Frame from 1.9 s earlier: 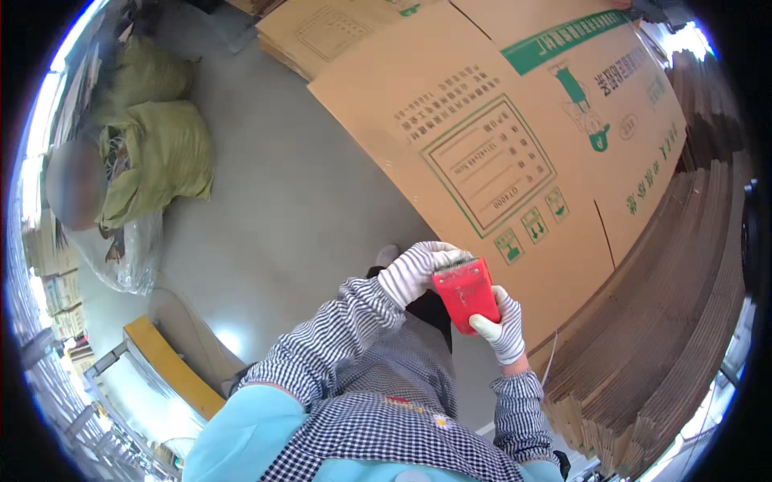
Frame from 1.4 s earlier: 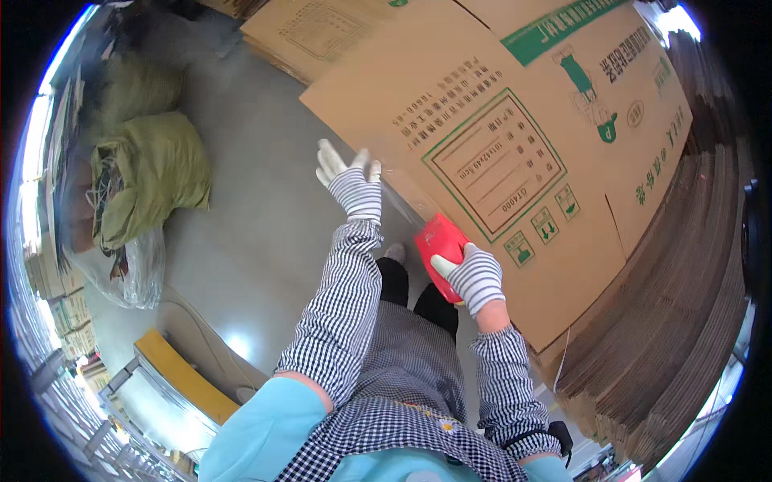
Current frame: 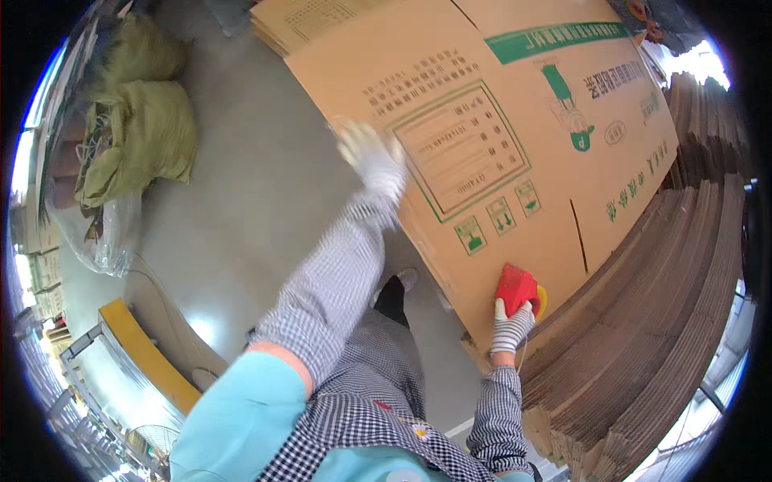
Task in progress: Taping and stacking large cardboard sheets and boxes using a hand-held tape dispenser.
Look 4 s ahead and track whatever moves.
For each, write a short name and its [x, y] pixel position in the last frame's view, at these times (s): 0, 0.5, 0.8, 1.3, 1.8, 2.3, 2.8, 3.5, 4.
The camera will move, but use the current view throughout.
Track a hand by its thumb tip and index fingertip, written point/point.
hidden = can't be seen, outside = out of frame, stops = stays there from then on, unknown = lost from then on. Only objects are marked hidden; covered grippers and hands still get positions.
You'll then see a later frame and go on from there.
red tape dispenser: [519, 290] [499, 270] [532, 284] [538, 202] [539, 207] [563, 246] [559, 277] [506, 363] [451, 333]
flattened carton with green print: [495, 139] [495, 139] [495, 139] [495, 139] [495, 139] [495, 139] [488, 125] [497, 108] [526, 121]
left hand: [394, 140]/[360, 124] [456, 338]/[459, 331] [491, 235]/[501, 243] [480, 88]/[473, 88] [475, 90]/[479, 97] [453, 58]/[463, 65] [302, 132]/[314, 146] [326, 97]/[348, 81] [353, 221]/[356, 222]
right hand: [498, 296]/[521, 297] [493, 287]/[510, 281] [535, 303]/[538, 279] [543, 206]/[540, 204] [544, 201]/[543, 215] [551, 245]/[561, 246] [558, 278]/[565, 287] [490, 379]/[516, 365] [445, 347]/[462, 336]

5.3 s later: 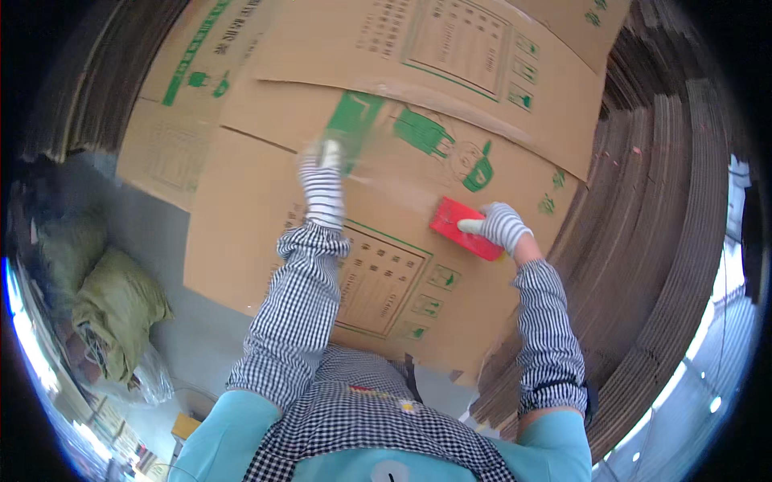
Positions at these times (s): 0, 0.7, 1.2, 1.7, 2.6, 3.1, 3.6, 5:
red tape dispenser: [466, 228] [574, 275] [514, 353] [479, 380] [472, 297] [496, 287] [486, 318] [482, 324]
flattened carton with green print: [452, 54] [452, 54] [443, 36] [420, 113] [456, 7] [463, 165] [437, 165] [437, 165]
flattened carton with green print: [374, 235] [374, 235] [374, 235] hidden hidden [513, 90] [457, 100] [478, 92]
left hand: [336, 146]/[320, 140] [271, 129]/[290, 123] [414, 71]/[408, 67] [324, 222]/[322, 219] [271, 65]/[275, 57] [461, 140]/[477, 119] [443, 197]/[448, 183] [402, 159]/[405, 164]
right hand: [465, 227]/[486, 221] [548, 281]/[560, 271] [510, 352]/[520, 350] [482, 375]/[487, 379] [471, 292]/[475, 300] [498, 286]/[503, 290] [487, 320]/[488, 329] [483, 323]/[481, 323]

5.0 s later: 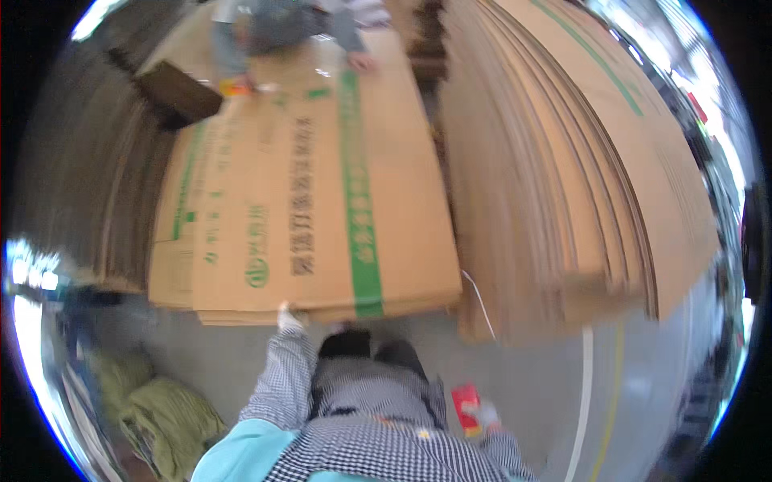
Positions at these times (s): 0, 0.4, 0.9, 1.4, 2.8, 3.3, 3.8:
red tape dispenser: [467, 408] [469, 401] [499, 362] [525, 326] [496, 322] [516, 408] [549, 413]
flattened carton with green print: [323, 187] [317, 181] [342, 220] [333, 227] [304, 215] [324, 215] [341, 228]
left hand: [292, 298]/[301, 299] [279, 269]/[286, 262] [359, 354]/[355, 341] [347, 383]/[346, 373] [320, 362]/[306, 351] [334, 310]/[331, 309] [411, 341]/[410, 339]
right hand: [465, 409]/[468, 406] [461, 402]/[471, 399] [487, 362]/[499, 358] [524, 318]/[519, 320] [490, 318]/[493, 322] [512, 401]/[512, 402] [535, 441]/[541, 417]

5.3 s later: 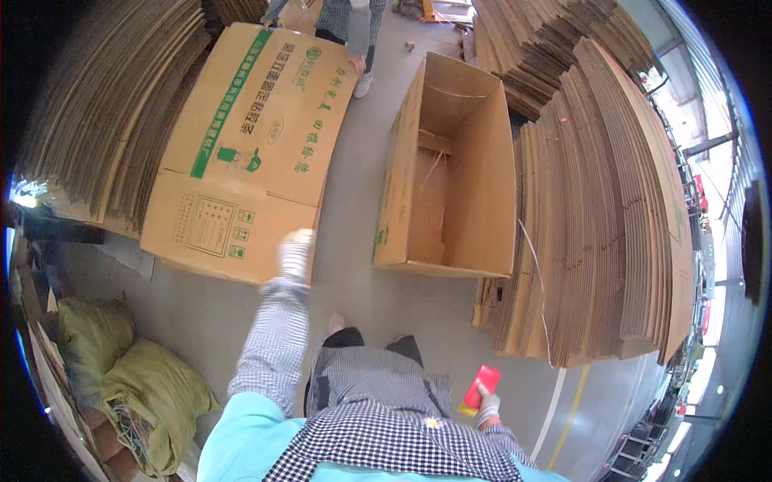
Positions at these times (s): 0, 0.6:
red tape dispenser: [480, 389] [500, 416]
left hand: [310, 240]/[315, 239] [374, 251]/[364, 253]
right hand: [484, 391]/[485, 392] [500, 407]/[496, 407]

